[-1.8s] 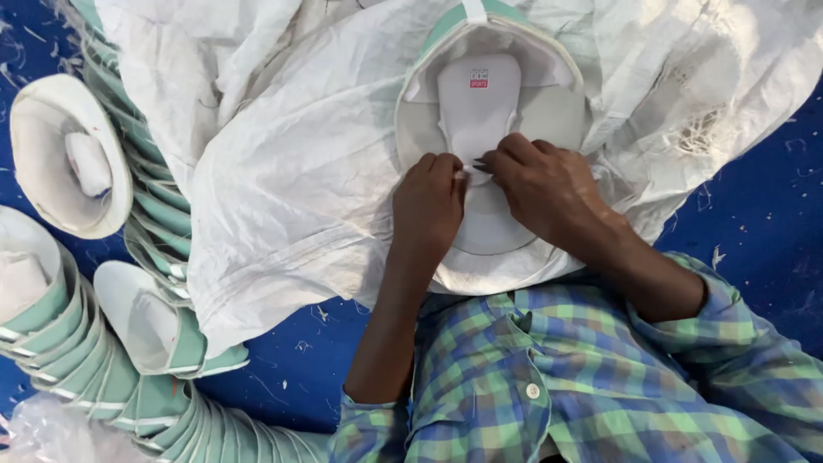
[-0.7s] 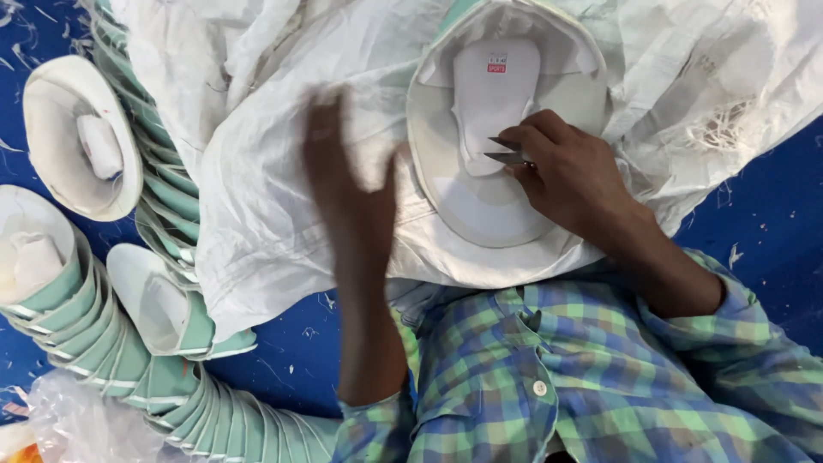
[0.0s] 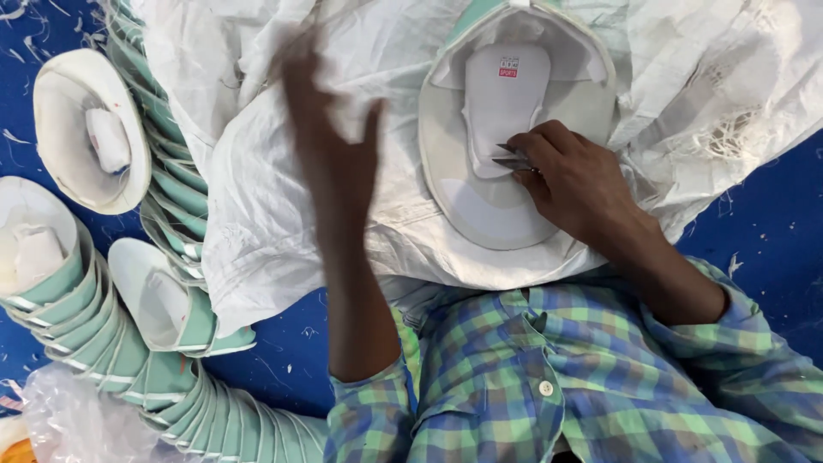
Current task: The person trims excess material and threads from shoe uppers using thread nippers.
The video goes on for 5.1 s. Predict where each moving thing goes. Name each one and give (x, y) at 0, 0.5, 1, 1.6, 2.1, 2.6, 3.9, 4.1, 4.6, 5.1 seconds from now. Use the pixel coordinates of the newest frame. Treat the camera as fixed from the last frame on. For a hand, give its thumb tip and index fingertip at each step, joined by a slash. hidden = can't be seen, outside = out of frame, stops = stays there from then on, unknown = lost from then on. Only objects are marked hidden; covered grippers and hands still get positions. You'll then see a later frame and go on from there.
mint and white shoe upper: (517, 125) (492, 83) (499, 88) (499, 88) (501, 105) (438, 98) (468, 98) (485, 95) (484, 100) (487, 105)
dark metal thread nippers: (514, 158) (616, 174) (605, 163) (657, 117) (574, 173) hidden (485, 194) (491, 176) (479, 178) (482, 175)
left hand: (381, 103)/(310, 48) (389, 84)/(354, 32) (416, 130)/(391, 62) (419, 126)/(462, 64) (413, 99)/(473, 98) (378, 104)/(445, 73) (426, 195)/(415, 158) (440, 199)/(436, 163) (445, 204)/(446, 173) (447, 200)/(447, 165)
right hand: (518, 177)/(515, 146) (604, 123)/(606, 98) (611, 98)/(606, 95) (606, 114)/(631, 85) (524, 175)/(538, 145) (507, 219)/(500, 202) (467, 211)/(452, 170) (462, 190)/(455, 154) (454, 191)/(463, 162) (462, 191)/(468, 163)

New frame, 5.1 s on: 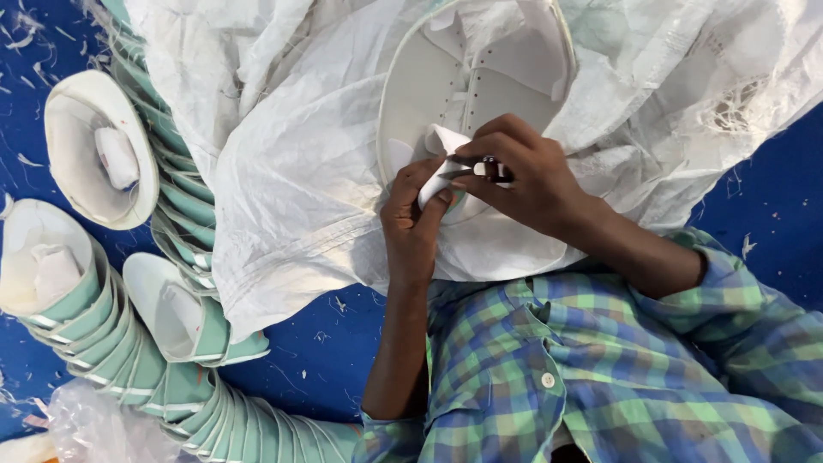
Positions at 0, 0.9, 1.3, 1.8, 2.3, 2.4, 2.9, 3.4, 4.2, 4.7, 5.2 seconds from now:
mint and white shoe upper: (476, 96) (461, 101) (477, 130) (435, 92) (503, 100) (585, 151) hidden hidden hidden hidden hidden
mint and white shoe upper: hidden hidden hidden hidden hidden hidden outside outside (615, 36) (573, 39) (486, 119)
dark metal thread nippers: (476, 167) (511, 188) (572, 114) (628, 101) hidden hidden hidden hidden outside outside outside
left hand: (445, 195)/(441, 160) (392, 153)/(340, 115) (414, 148)/(402, 108) (390, 175)/(353, 125) (336, 139)/(318, 70) (305, 99)/(294, 45) (333, 102)/(324, 58) (507, 108)/(512, 61) (587, 51)/(575, 16) (524, 89)/(508, 42) (377, 160)/(369, 93)
right hand: (457, 184)/(461, 156) (499, 204)/(478, 171) (541, 122)/(541, 102) (595, 79)/(612, 29) (610, 97)/(601, 48) (654, 103)/(648, 70) outside unknown

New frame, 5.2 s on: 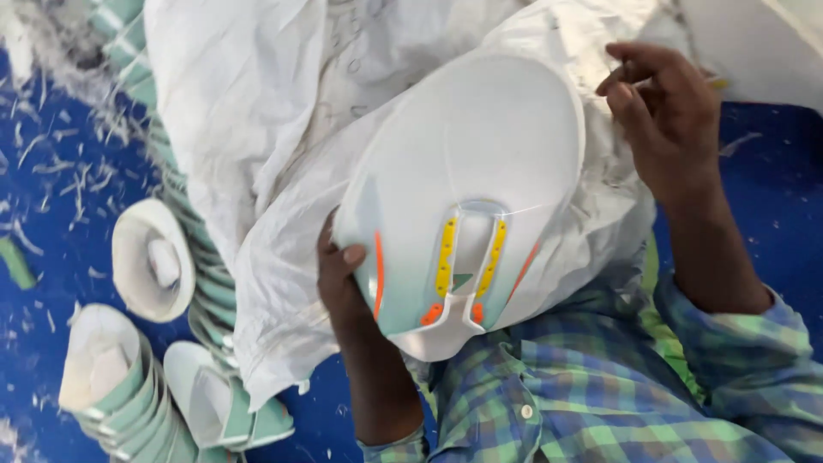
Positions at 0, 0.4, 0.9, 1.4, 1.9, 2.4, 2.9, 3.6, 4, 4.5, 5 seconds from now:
mint and white shoe upper: (463, 206) (476, 207) (471, 223) (464, 213) (472, 209) (470, 209) (471, 209) (465, 209) (409, 167) (400, 148) (435, 173)
dark metal thread nippers: (617, 77) (574, 122) (528, 169) (484, 199) (497, 204) (482, 195) (478, 194) (480, 197) (541, 163) (530, 167) (510, 200)
left hand: (366, 252)/(359, 203) (422, 228)/(412, 194) (473, 194)/(467, 193) (477, 187)/(474, 185) (471, 188)/(442, 180) (468, 180)/(448, 175) (465, 179)/(459, 183) (358, 170)/(326, 151) (354, 188)/(329, 155) (302, 172)/(324, 143) (443, 244)/(376, 205)
right hand: (612, 91)/(615, 58) (504, 162)/(510, 128) (506, 183)/(511, 140) (488, 208)/(495, 199) (493, 215)/(501, 201) (484, 204)/(492, 190) (478, 201)/(490, 191) (479, 206)/(486, 198) (506, 173)/(516, 136) (496, 181)/(492, 131) (479, 201)/(471, 191)

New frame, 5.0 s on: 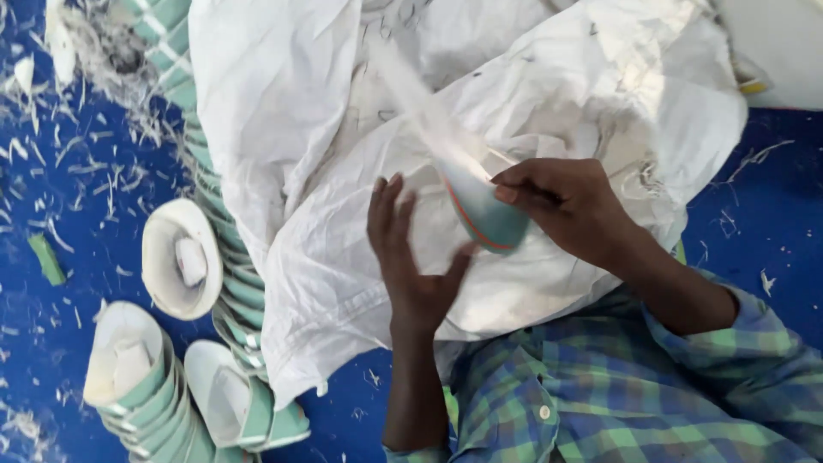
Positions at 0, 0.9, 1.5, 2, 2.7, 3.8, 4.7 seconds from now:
mint and white shoe upper: (460, 167) (489, 200) (489, 203) (465, 218) (454, 185) (457, 183) (522, 142)
dark metal thread nippers: (540, 195) (562, 177) (534, 205) (544, 209) (531, 202) (529, 217) (667, 138)
left hand: (471, 234)/(408, 189) (491, 180)/(482, 185) (498, 189)/(487, 191) (429, 185)/(421, 172) (472, 198)/(468, 205) (495, 204)/(489, 208) (232, 252)/(239, 255)
right hand: (508, 194)/(501, 184) (537, 196)/(533, 146) (504, 214)/(507, 190) (519, 243)/(505, 188) (512, 226)/(508, 178) (504, 231)/(508, 202) (633, 164)/(617, 149)

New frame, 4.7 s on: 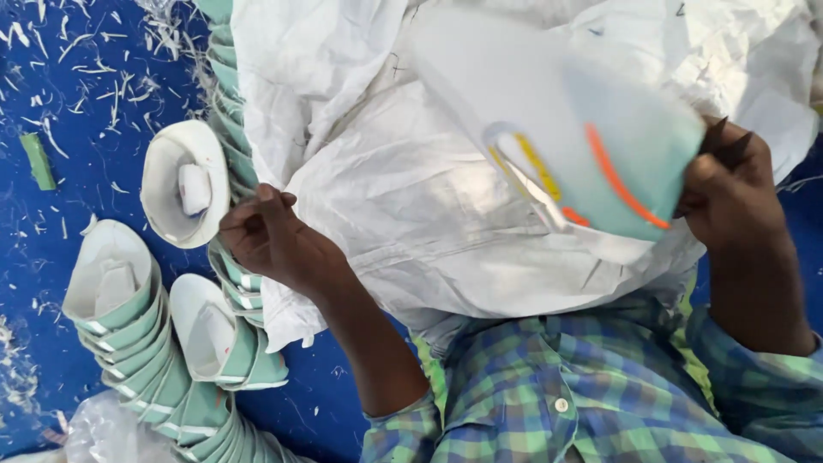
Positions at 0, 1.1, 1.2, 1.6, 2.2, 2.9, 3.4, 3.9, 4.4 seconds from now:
mint and white shoe upper: (566, 135) (466, 160) (481, 169) (499, 246) (489, 243) (491, 270) (465, 178) (502, 167) (504, 160)
dark metal thread nippers: (720, 152) (603, 189) (600, 202) (594, 185) (586, 186) (583, 193) (580, 199) (610, 194) (613, 193)
left hand: (251, 201)/(257, 205) (421, 192)/(434, 173) (440, 196)/(453, 182) (488, 223)/(489, 209) (392, 194)/(400, 197) (417, 220)/(407, 219) (399, 210)/(404, 197) (457, 175)/(461, 178) (493, 191)/(469, 154)
right hand: (680, 173)/(663, 156) (589, 159)/(580, 145) (586, 169)/(584, 156) (552, 201)/(558, 155) (545, 199)/(553, 150) (499, 240)/(495, 221) (559, 210)/(568, 169) (563, 212)/(584, 147) (561, 209)/(578, 150)

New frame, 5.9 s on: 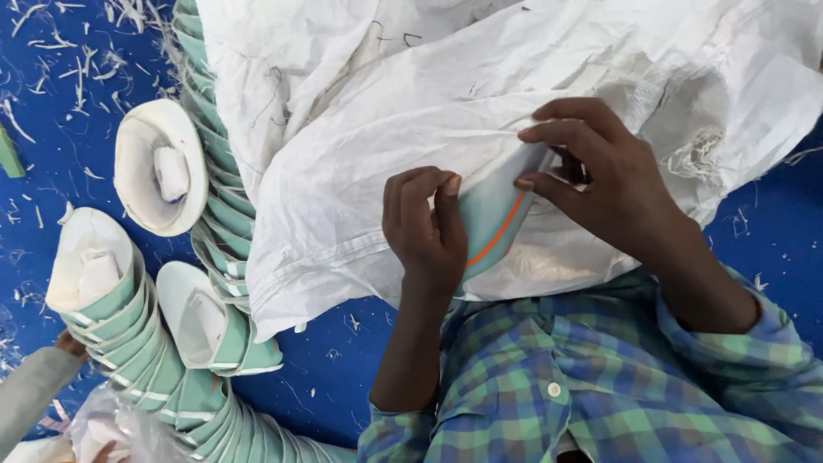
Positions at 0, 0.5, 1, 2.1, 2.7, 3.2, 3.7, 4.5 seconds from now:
mint and white shoe upper: (495, 206) (529, 171) (537, 163) (545, 168) (538, 174) (518, 122) (580, 100) (446, 84)
dark metal thread nippers: (568, 165) (506, 174) (509, 199) (571, 182) (595, 168) (631, 191) (669, 216) (584, 198)
left hand: (453, 174)/(449, 178) (494, 202)/(491, 207) (514, 203)/(504, 204) (489, 178)/(490, 187) (479, 231)/(478, 206) (470, 153)/(464, 129) (552, 190)/(553, 147) (358, 162)/(364, 130)
right hand: (519, 186)/(523, 136) (512, 196)/(508, 167) (522, 227)/(515, 186) (544, 188)/(539, 168) (564, 185)/(570, 150) (603, 186)/(633, 107) (717, 136)/(686, 114) (609, 123)/(579, 132)

